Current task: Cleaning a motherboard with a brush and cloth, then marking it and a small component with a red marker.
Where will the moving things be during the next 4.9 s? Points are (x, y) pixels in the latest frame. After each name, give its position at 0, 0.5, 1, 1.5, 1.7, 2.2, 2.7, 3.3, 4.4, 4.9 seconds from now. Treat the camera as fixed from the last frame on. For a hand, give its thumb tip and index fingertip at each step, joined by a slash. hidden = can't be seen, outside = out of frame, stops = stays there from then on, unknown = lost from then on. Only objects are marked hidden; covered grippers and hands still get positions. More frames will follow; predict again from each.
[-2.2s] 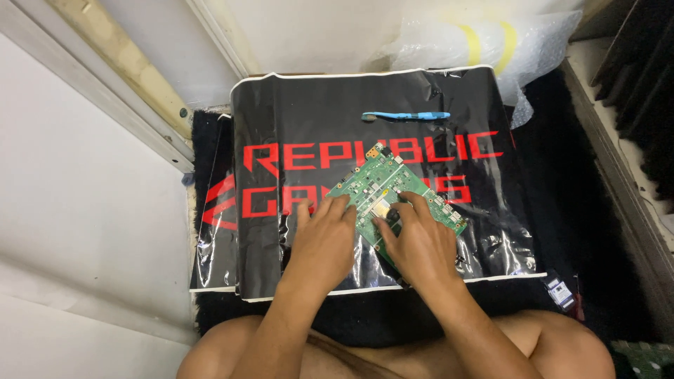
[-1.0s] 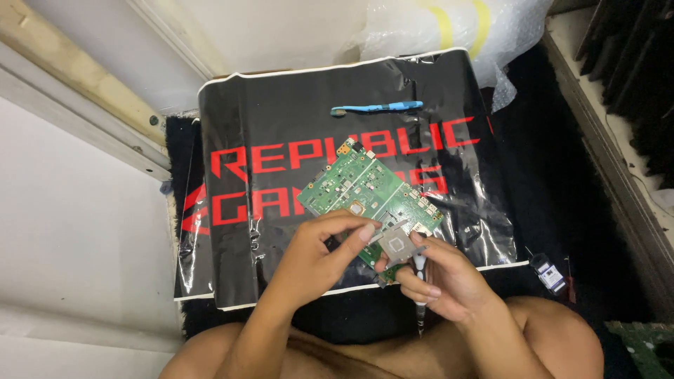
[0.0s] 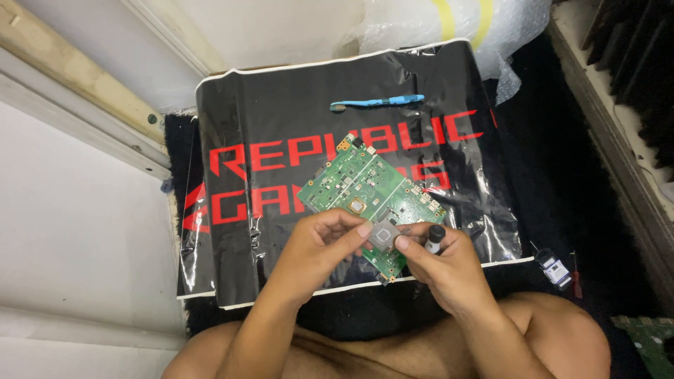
square metal heatsink plate with mounting arms: (383, 235) (382, 233) (385, 237) (297, 208) (293, 212) (302, 218) (420, 165) (429, 202) (455, 149) (291, 149)
black screwdriver with white tape: (433, 242) (430, 239) (435, 233) (514, 200) (474, 181) (455, 182) (460, 199) stops
left hand: (365, 235)/(370, 233) (368, 221)/(382, 226) (380, 238)/(387, 220) (304, 224)/(296, 196) (302, 232)/(287, 198) (302, 241)/(303, 200) (431, 171)/(409, 140) (420, 205)/(422, 176) (448, 164)/(443, 113) (276, 170)/(281, 157)
right hand: (404, 243)/(396, 237) (395, 235)/(391, 227) (399, 232)/(401, 224) (556, 174)/(523, 178) (480, 194)/(486, 176) (463, 207)/(466, 193) (490, 258)/(491, 241) outside outside outside

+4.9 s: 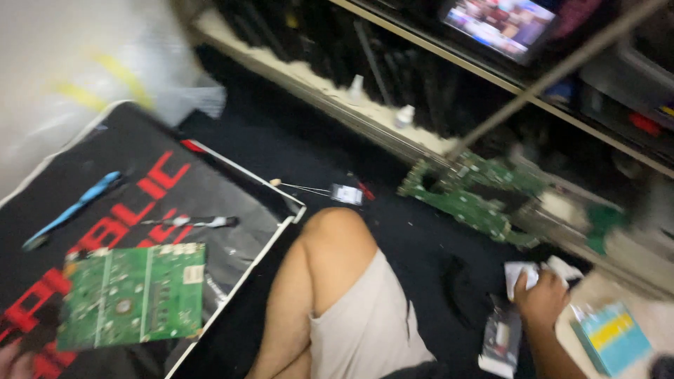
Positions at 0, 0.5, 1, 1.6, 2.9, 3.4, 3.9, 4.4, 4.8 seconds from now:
crumpled white tissue: (562, 270) (580, 256) (231, 290) outside outside outside outside outside outside
left hand: (55, 324)/(46, 309) (37, 355)/(19, 336) outside outside outside outside outside outside outside
right hand: (524, 274)/(543, 272) (583, 255)/(593, 258) (307, 243)/(280, 237) (100, 343)/(78, 313) outside outside outside outside outside

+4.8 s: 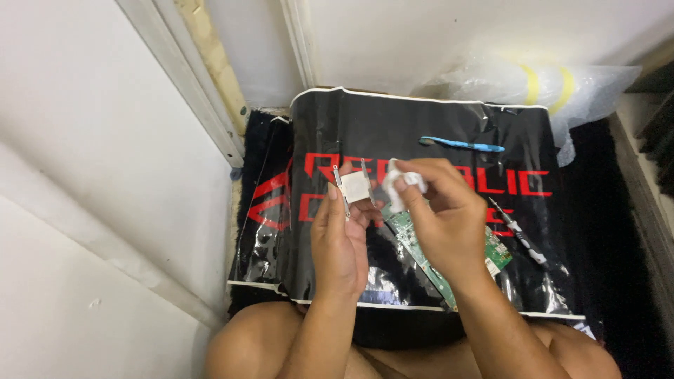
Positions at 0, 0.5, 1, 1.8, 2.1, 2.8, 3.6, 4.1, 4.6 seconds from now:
square metal heatsink plate with mounting arms: (355, 186) (348, 190) (344, 190) (347, 181) (336, 176) (327, 183) (408, 203) (363, 208) (373, 204)
crumpled white tissue: (401, 184) (381, 189) (484, 198) (471, 188) stops
small red-handled screwdriver: hidden hidden hidden hidden hidden (606, 349) (604, 321) (430, 265) (425, 265)
left hand: (332, 189)/(350, 168) (331, 192)/(346, 172) (318, 190)/(345, 184) (334, 182)/(353, 167) (336, 184)/(338, 161) (315, 186)/(333, 171) (385, 205)/(415, 193) (339, 219)/(363, 186) (351, 217)/(376, 182)
right hand: (395, 183)/(395, 167) (376, 186)/(374, 174) (490, 199)/(499, 182) (565, 321)/(570, 315) (574, 327)/(571, 323) (604, 342)/(605, 356) (623, 310)/(612, 297) (396, 259)/(396, 239) (399, 250)/(408, 243)

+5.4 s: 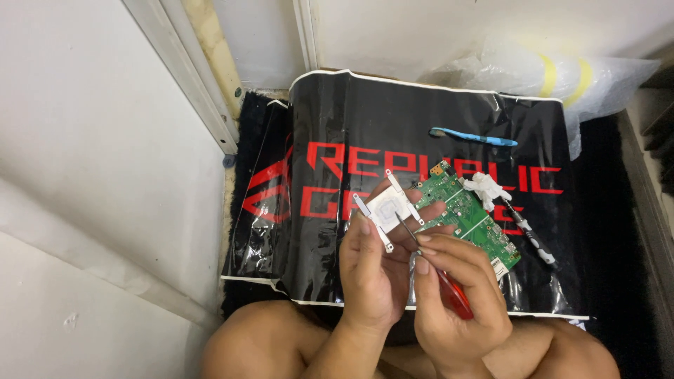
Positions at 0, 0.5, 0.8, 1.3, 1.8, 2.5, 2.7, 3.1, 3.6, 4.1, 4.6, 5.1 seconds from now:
square metal heatsink plate with mounting arms: (388, 210) (385, 207) (386, 208) (388, 208) (387, 208) (384, 209) (390, 211) (431, 233) (442, 242) (439, 238) stops
small red-handled screwdriver: (444, 280) (444, 284) (440, 280) (441, 279) (442, 278) (440, 277) (445, 278) (483, 303) (491, 309) stops
left hand: (366, 222)/(392, 184) (360, 222)/(387, 184) (362, 220)/(389, 185) (368, 221)/(388, 184) (370, 221)/(389, 184) (363, 221)/(390, 189) (367, 223)/(393, 191) (412, 238)/(432, 209) (425, 247)/(447, 225) (425, 246)/(440, 217) stops
right hand: (416, 259)/(427, 256) (413, 260)/(422, 258) (410, 261)/(422, 258) (413, 261)/(424, 254) (414, 259)/(425, 252) (411, 260)/(420, 255) (417, 261)/(425, 256) (456, 283)/(466, 277) (460, 292)/(472, 287) (460, 287)/(472, 281) stops

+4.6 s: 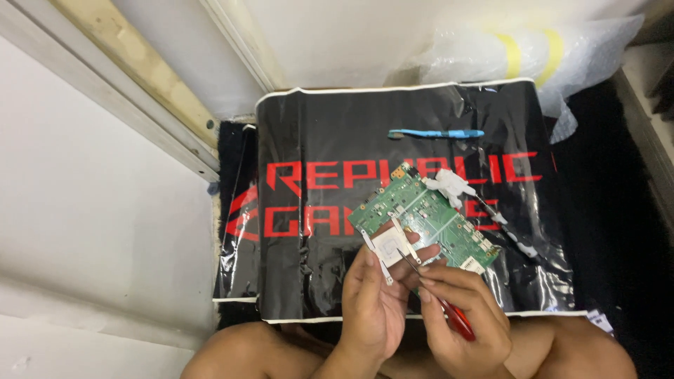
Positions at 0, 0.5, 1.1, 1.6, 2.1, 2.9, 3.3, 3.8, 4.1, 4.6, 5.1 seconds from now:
small red-handled screwdriver: (448, 308) (448, 313) (441, 318) (447, 309) (447, 308) (444, 311) (446, 314) (443, 314) (438, 315) stops
right hand: (420, 293)/(427, 285) (419, 296)/(427, 287) (410, 301)/(417, 294) (418, 291)/(428, 285) (418, 291)/(427, 282) (415, 295)/(424, 286) (418, 294)/(427, 288) (416, 295)/(423, 290) (412, 296)/(419, 291) (408, 298)/(414, 292) (406, 298)/(415, 292)

